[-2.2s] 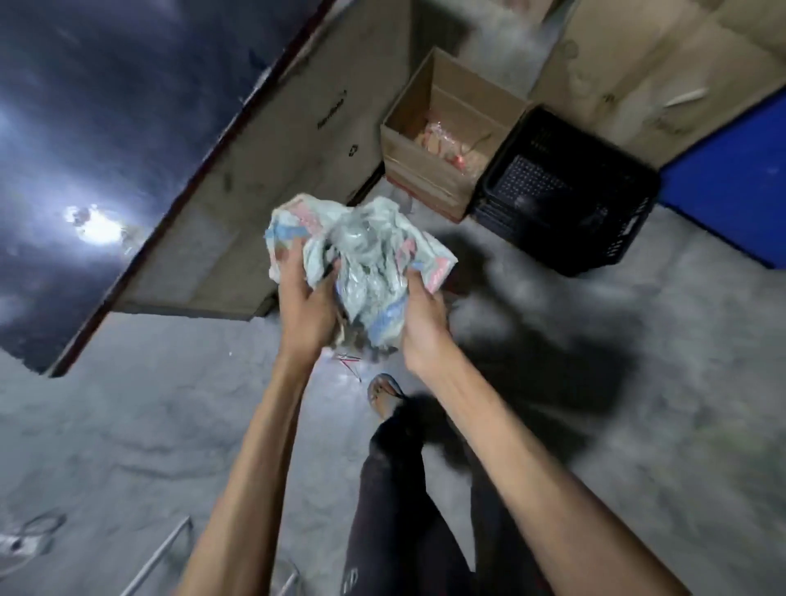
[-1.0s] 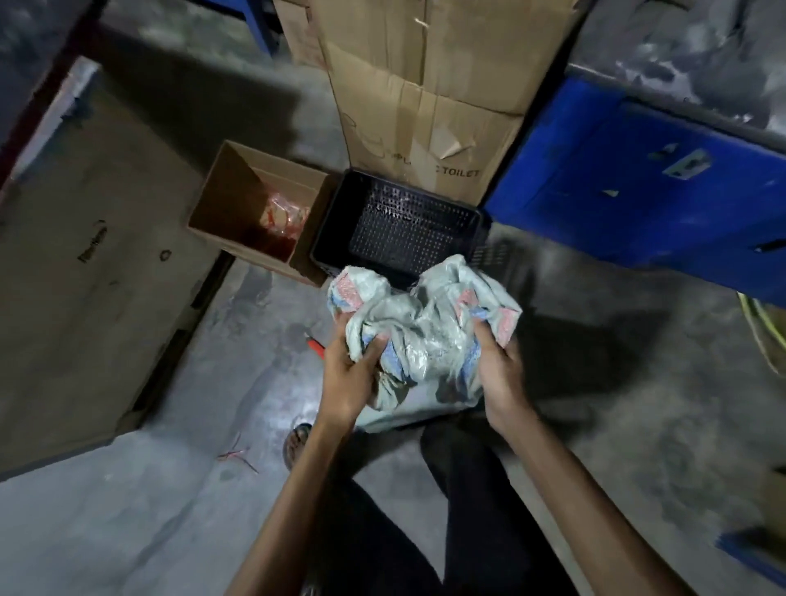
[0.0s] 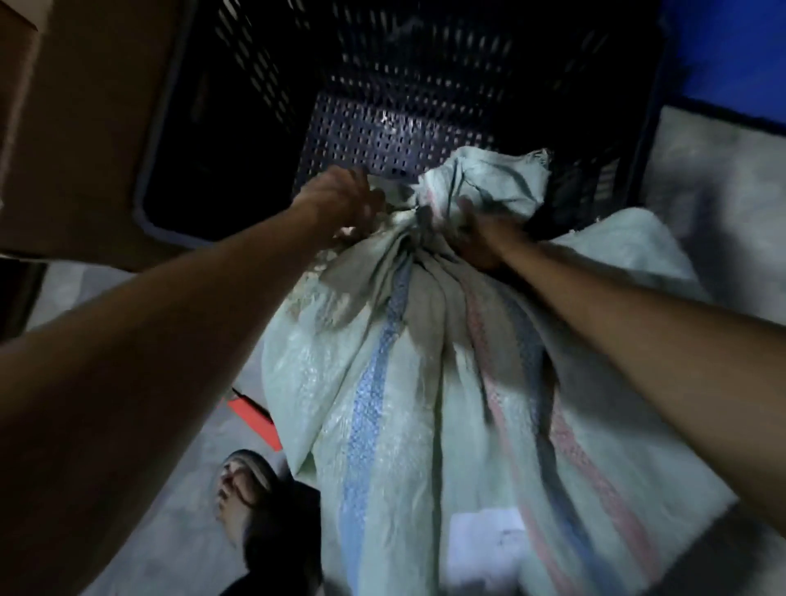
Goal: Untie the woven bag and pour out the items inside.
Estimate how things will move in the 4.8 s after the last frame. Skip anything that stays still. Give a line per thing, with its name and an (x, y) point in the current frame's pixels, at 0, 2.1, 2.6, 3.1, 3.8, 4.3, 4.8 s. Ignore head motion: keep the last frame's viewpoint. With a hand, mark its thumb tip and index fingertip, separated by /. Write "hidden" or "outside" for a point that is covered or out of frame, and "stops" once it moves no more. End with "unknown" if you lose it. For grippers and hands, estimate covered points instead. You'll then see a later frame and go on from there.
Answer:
pale green striped woven bag: (467, 393) hidden hidden (482, 367) hidden hidden hidden

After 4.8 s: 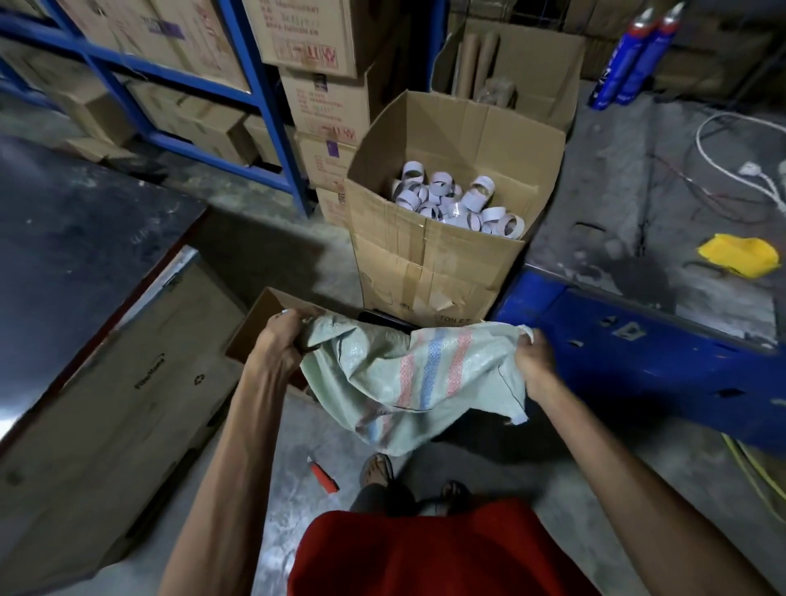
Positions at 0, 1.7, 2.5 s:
pale green striped woven bag: (415, 379) (407, 215) (447, 203)
left hand: (321, 318)/(321, 311) outside outside
right hand: (521, 335)/(518, 340) outside (461, 123)/(459, 47)

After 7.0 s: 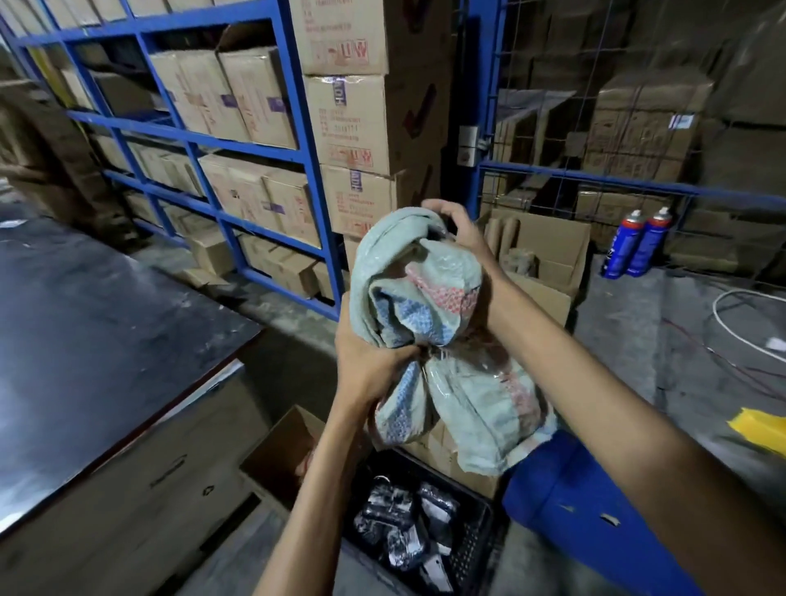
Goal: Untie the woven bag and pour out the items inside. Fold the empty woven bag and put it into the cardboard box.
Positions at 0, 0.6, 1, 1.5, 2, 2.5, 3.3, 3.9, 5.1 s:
pale green striped woven bag: (436, 338) (313, 360) (274, 397) (277, 462) (293, 473) (299, 463) (310, 468) stops
left hand: (421, 344)/(381, 298) (326, 362)/(320, 366) (286, 384)/(284, 381) (283, 439)/(272, 453) (299, 462)/(288, 476) (299, 471)/(290, 475) outside outside outside
right hand: (433, 253)/(436, 227) (329, 380)/(343, 318) (286, 402)/(292, 372) (278, 446)/(287, 434) (302, 472)/(312, 455) (314, 467)/(322, 451) outside outside outside

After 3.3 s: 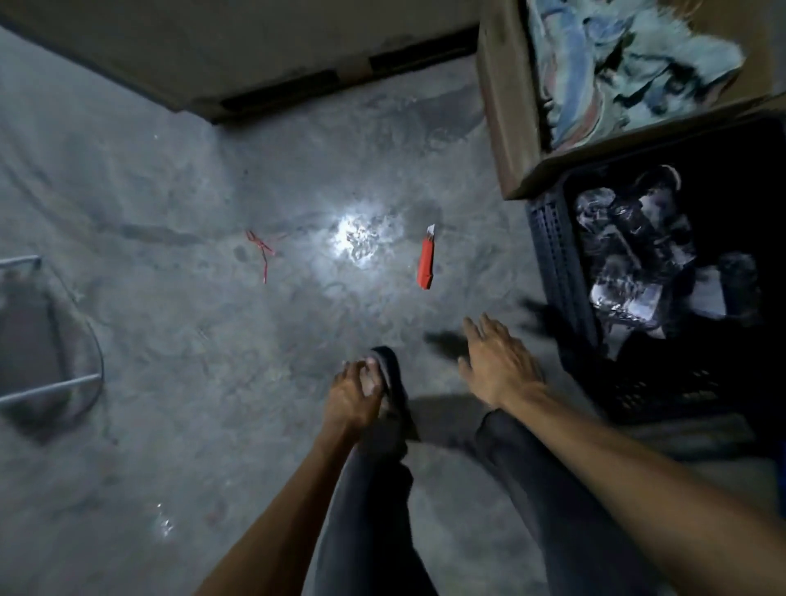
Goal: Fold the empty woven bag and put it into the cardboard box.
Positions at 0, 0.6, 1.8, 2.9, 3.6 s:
red utility knife: (426, 261) (425, 253) outside hidden outside
left hand: (378, 389)/(361, 367) (366, 289)/(349, 270) outside outside outside
right hand: (460, 357)/(471, 316) (413, 262)/(438, 256) outside unknown

